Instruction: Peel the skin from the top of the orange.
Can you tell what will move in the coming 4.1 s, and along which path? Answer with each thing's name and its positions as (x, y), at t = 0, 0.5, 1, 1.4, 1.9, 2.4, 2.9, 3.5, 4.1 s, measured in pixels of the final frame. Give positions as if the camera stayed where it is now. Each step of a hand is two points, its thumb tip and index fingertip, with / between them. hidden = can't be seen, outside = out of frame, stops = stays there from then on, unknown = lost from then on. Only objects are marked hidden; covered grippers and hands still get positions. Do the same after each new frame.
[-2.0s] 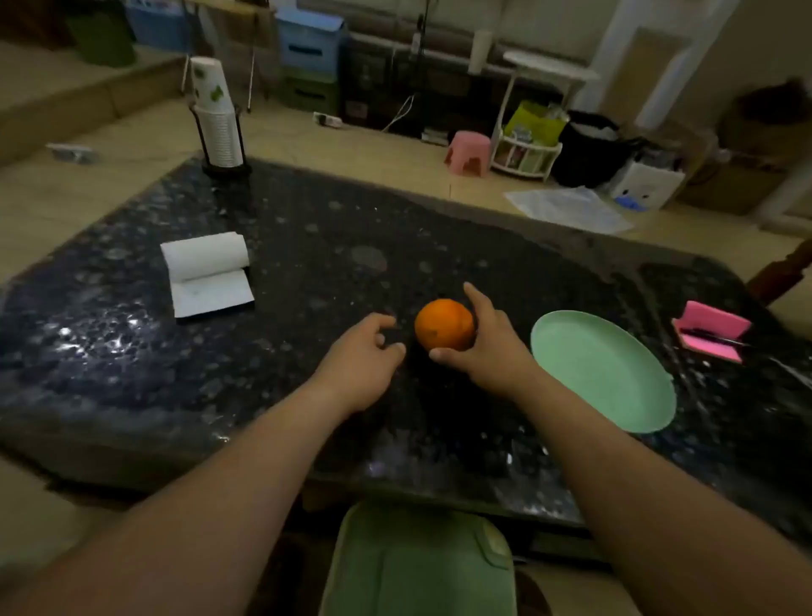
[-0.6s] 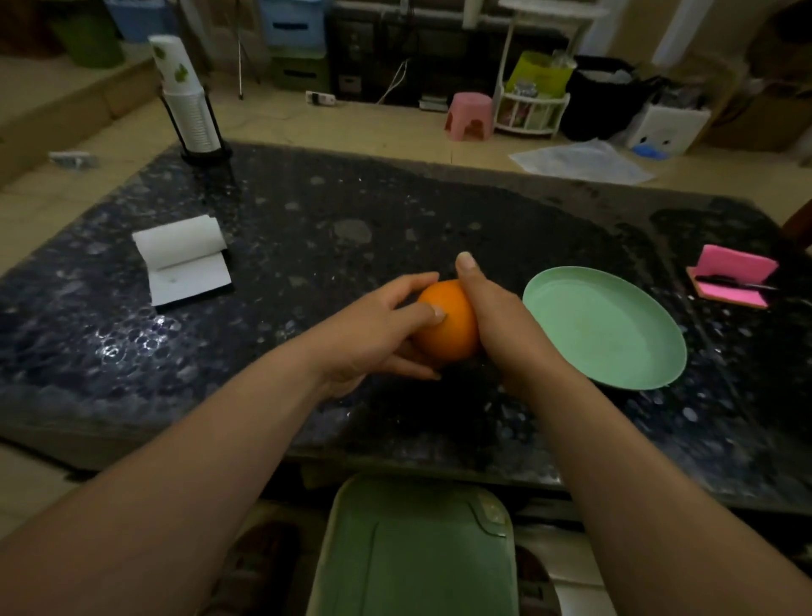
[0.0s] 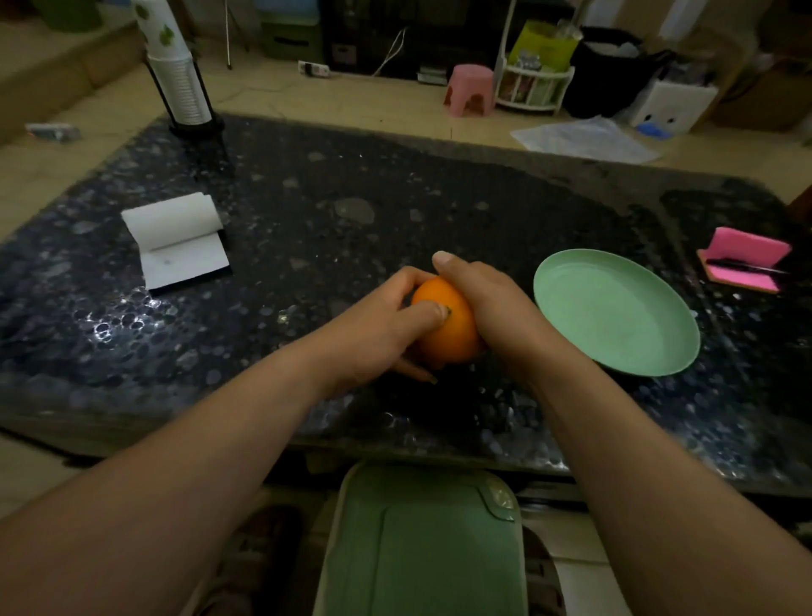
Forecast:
right hand: (437, 252)/(434, 283) (436, 251)/(433, 285) (441, 255)/(433, 285) (443, 257)/(437, 287) (441, 259)/(447, 288) (442, 256)/(442, 286) (430, 272)/(445, 291) (453, 262)/(449, 288) (442, 261)/(440, 289)

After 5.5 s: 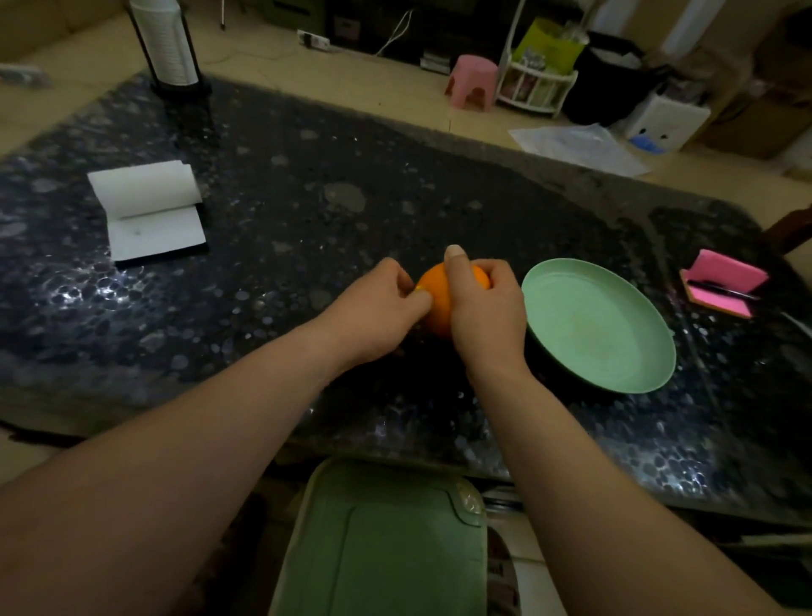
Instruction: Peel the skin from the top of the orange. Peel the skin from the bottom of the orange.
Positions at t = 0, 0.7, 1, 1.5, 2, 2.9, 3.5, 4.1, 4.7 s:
orange: (449, 297) (451, 294) (451, 297) (464, 302) (481, 302) (461, 304) (399, 256) (383, 267) (390, 283)
small piece of orange peel: hidden (418, 285) (413, 281) (428, 281) (411, 321) (406, 312) stops
left hand: (434, 296)/(424, 294) (418, 286)/(411, 305) (425, 282)/(415, 304) (427, 272)/(430, 288) (407, 305)/(419, 296) (402, 296)/(409, 250) (419, 290)/(393, 235) (383, 224)/(388, 241) (409, 232)/(406, 246)
right hand: (457, 243)/(462, 266) (477, 241)/(464, 267) (470, 245)/(459, 270) (484, 260)/(430, 288) (506, 265)/(475, 294) (490, 264)/(467, 285) (447, 237)/(420, 253) (416, 253)/(404, 271) (412, 280)/(417, 278)

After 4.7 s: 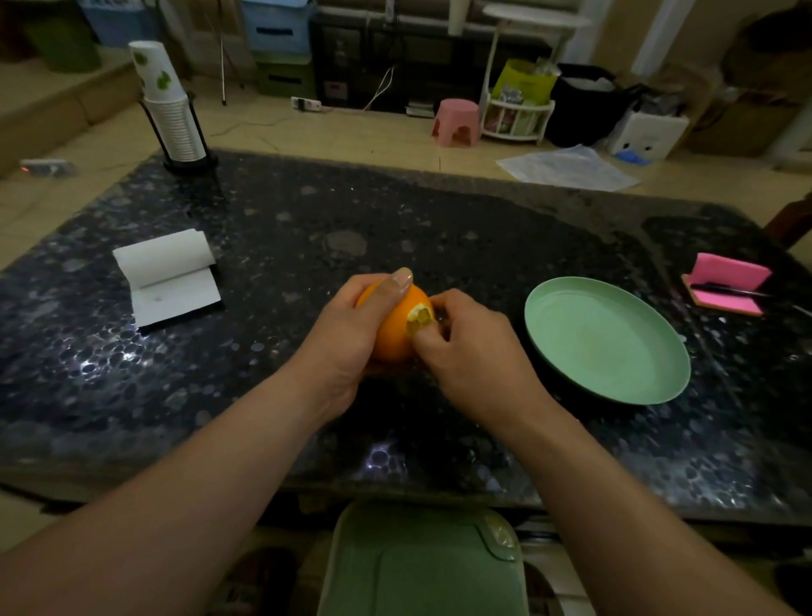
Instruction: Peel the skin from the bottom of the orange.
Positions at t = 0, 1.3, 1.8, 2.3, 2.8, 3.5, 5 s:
orange: (396, 321) (398, 329) (391, 314) (372, 316) (364, 313) (398, 320) (392, 334)
small piece of orange peel: hidden hidden (435, 310) (436, 340) (441, 345) stops
left hand: (408, 273)/(408, 285) (404, 277)/(408, 297) (380, 262)/(404, 293) (361, 267)/(376, 298) (348, 268)/(357, 293) (397, 277)/(392, 294) (402, 282)/(400, 294)
right hand: (416, 317)/(421, 314) (434, 318)/(423, 315) (452, 307)/(430, 301) (443, 333)/(429, 329) (453, 314)/(447, 336) (429, 309)/(426, 291) (414, 339)/(414, 321)

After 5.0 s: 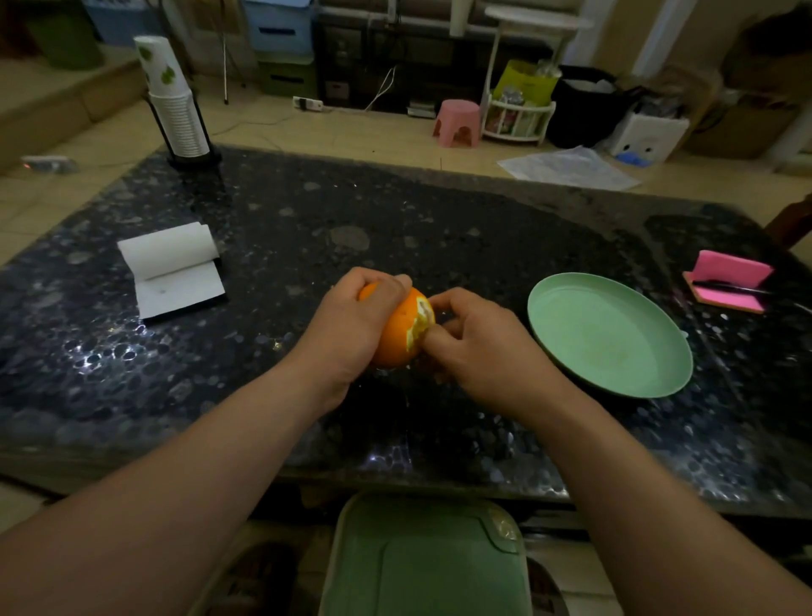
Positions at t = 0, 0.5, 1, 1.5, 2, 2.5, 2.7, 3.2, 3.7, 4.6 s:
orange: (397, 324) (391, 323) (400, 323) (392, 313) (401, 331) (398, 328) (399, 329) (381, 307) (404, 297) (405, 307)
small piece of orange peel: hidden hidden hidden hidden hidden (439, 313) (441, 312) (430, 351) stops
left hand: (407, 271)/(404, 284) (393, 269)/(397, 289) (410, 271)/(403, 285) (387, 259)/(392, 278) (403, 278)/(405, 297) (402, 277)/(405, 297) (404, 277)/(407, 296) (371, 260)/(383, 278) (399, 244)/(409, 272) (402, 259)/(405, 272)
right hand: (419, 329)/(418, 311) (434, 314)/(418, 306) (427, 327)/(425, 314) (423, 313)/(418, 300) (429, 326)/(431, 325) (439, 318)/(435, 326) (444, 319)/(438, 326) (445, 320)/(440, 327) (440, 297)/(436, 279) (443, 301)/(434, 282)

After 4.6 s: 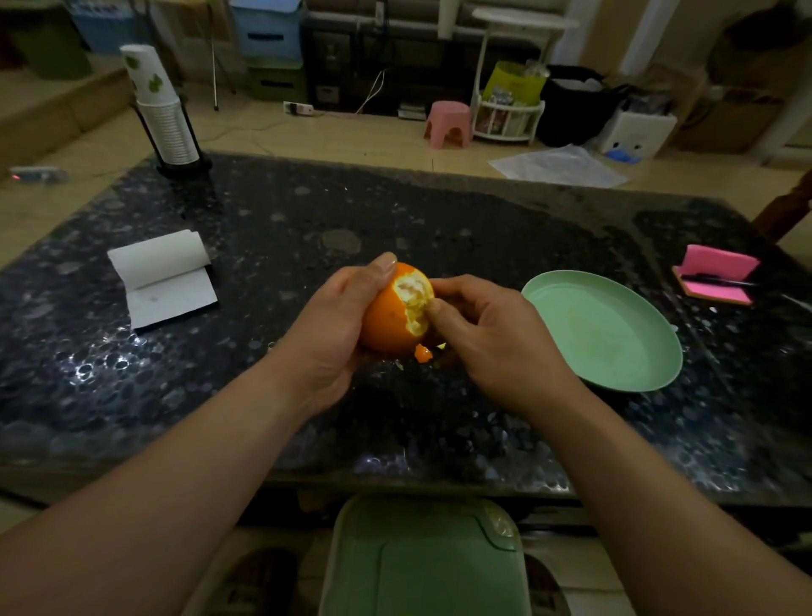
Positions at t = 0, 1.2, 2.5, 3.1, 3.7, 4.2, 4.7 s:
orange: (396, 309) (392, 309) (404, 331) (406, 325) (413, 334) (406, 325) (414, 339)
left hand: (391, 261)/(395, 274) (387, 253)/(390, 279) (416, 276)/(410, 302) (402, 267)/(414, 300) (412, 279)/(424, 307) (398, 266)/(427, 302) (417, 285)/(434, 314)
right hand: (433, 301)/(423, 283) (429, 309)/(417, 296) (435, 335)/(435, 322) (449, 326)/(435, 312) (452, 334)/(441, 324) (452, 314)/(440, 310) (460, 327)/(451, 328)

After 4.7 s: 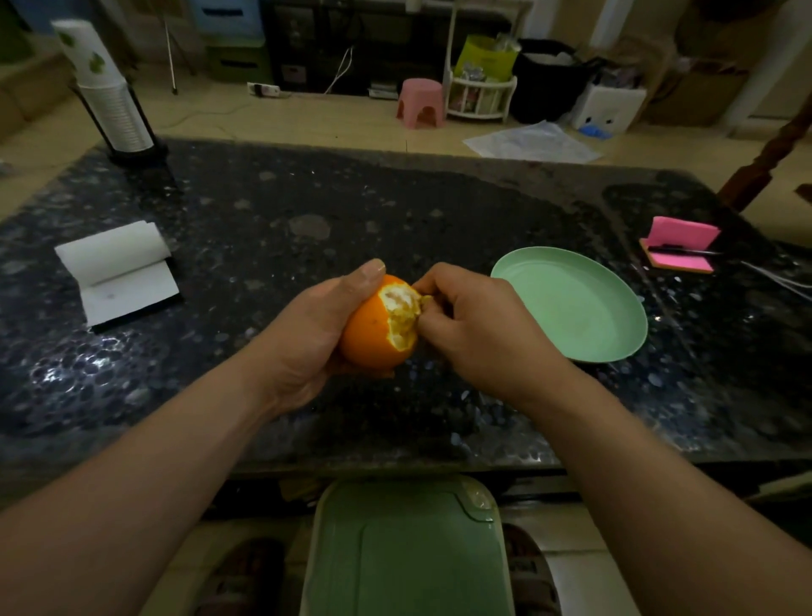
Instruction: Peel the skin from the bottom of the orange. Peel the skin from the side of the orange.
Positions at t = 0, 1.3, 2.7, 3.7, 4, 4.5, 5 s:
orange: (379, 323) (359, 310) (346, 300) (360, 298) (351, 288) (360, 291) (351, 279)
left hand: (377, 266)/(400, 296) (376, 272)/(367, 272) (344, 254)/(350, 265) (362, 261)/(362, 257) (345, 246)/(351, 249) (367, 257)/(358, 247) (337, 236)/(345, 240)
right hand: (425, 308)/(416, 309) (396, 315)/(383, 323) (413, 311)/(411, 322) (398, 319)/(388, 318) (394, 290)/(378, 312) (400, 309)/(387, 313) (400, 280)/(377, 304)

